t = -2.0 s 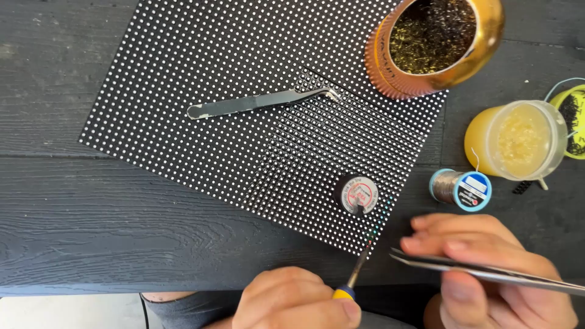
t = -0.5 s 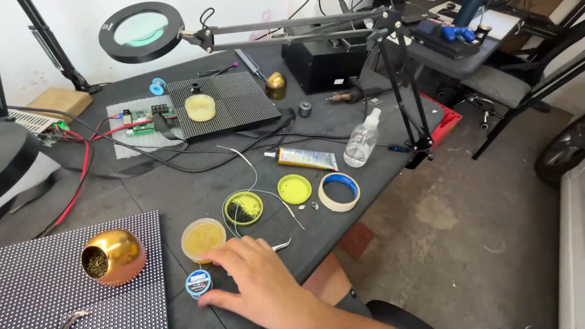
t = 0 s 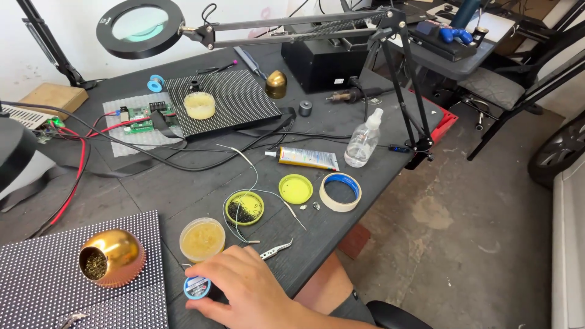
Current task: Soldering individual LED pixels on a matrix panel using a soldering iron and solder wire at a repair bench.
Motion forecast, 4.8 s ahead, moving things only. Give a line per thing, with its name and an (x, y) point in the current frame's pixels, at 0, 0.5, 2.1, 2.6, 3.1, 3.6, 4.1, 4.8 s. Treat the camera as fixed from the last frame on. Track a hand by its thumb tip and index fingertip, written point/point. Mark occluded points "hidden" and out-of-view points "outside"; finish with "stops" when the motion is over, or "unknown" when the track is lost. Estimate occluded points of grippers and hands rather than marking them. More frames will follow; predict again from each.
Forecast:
blue spool of solder wire: (197, 287) outside outside outside stops
right hand: (187, 305)/(191, 273) outside outside outside outside outside outside outside

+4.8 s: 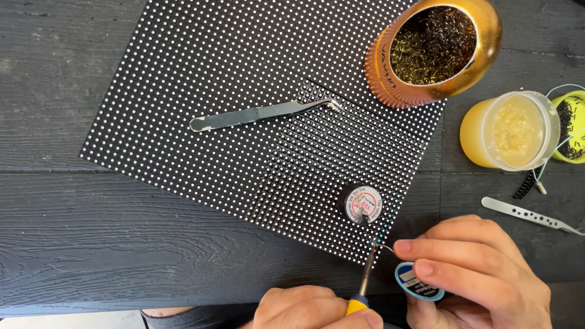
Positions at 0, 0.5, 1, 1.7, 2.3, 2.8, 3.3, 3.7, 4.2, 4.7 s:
soldering iron with yellow and blue handle: (358, 303) (358, 304) (358, 304) (358, 304) (355, 305) (346, 314) (355, 314) (356, 311) stops
left hand: (365, 318)/(376, 317) (360, 321)/(375, 320) (363, 323)/(375, 320) (362, 325)/(375, 319) (363, 319)/(374, 319) (330, 323)/outside (317, 328)/(338, 315) (343, 323)/(354, 322) (355, 323)/(370, 325) (355, 317)/(366, 326)

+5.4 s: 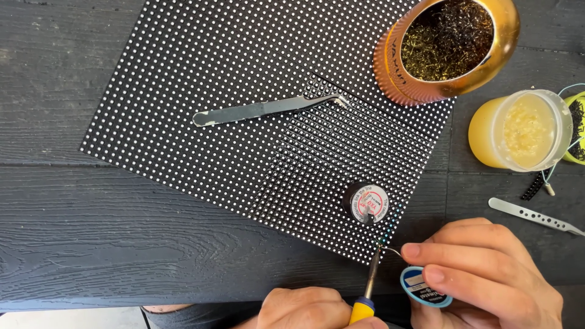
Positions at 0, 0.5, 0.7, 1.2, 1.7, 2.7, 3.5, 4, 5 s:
left hand: (366, 313)/(380, 321) (366, 320)/(382, 321) (365, 320)/(381, 322) (364, 326)/(380, 320) (364, 312)/(380, 315) (366, 324)/(377, 323) (365, 316)/(380, 320) (371, 313)/(367, 327) (370, 318)/(379, 323)

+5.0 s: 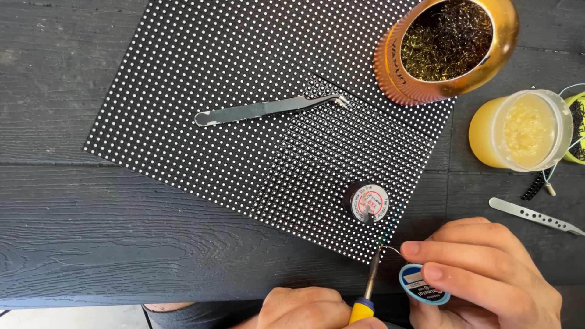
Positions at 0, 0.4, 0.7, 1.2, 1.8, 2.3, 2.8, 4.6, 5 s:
blue spool of solder wire: (424, 284) (423, 283) (423, 284) (422, 283) (425, 282) (424, 283) (424, 283) (446, 281) (438, 280)
left hand: (370, 317)/(379, 322) (373, 314)/(366, 321) (368, 322)/(368, 328) (369, 319)/(373, 325) (370, 320)/(372, 324) (366, 313)/(379, 319) (368, 315)/(379, 319) (348, 318)/outside (342, 314)/(356, 325)
right hand: (409, 285)/(435, 270) (408, 279)/(430, 270) (408, 278)/(433, 269) (406, 279)/(428, 268) (410, 278)/(431, 269) (410, 283)/(428, 267) (409, 282)/(430, 266) (427, 280)/(456, 265) (422, 279)/(444, 263)

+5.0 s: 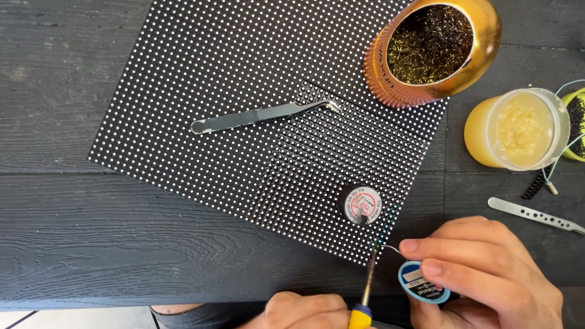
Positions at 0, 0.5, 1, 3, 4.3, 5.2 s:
left hand: (337, 316)/(352, 328) (355, 325)/outside (357, 326)/outside outside outside outside

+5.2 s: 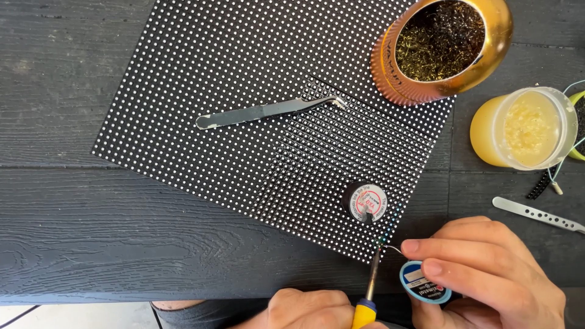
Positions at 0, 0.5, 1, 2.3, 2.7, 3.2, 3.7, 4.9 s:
soldering iron with yellow and blue handle: (366, 310) (365, 308) (365, 307) (364, 310) (362, 315) outside hidden hidden
blue spool of solder wire: (425, 282) (421, 281) (420, 280) (422, 279) (452, 276) (511, 286) (509, 309) (509, 309)
left hand: (362, 327)/(358, 328) (364, 326)/outside (363, 328)/outside outside/(363, 328) outside outside unknown
right hand: (410, 279)/(429, 264) (407, 284)/(425, 263) (405, 283)/(423, 262) (409, 280)/(427, 262) (439, 289)/(468, 258) outside unknown

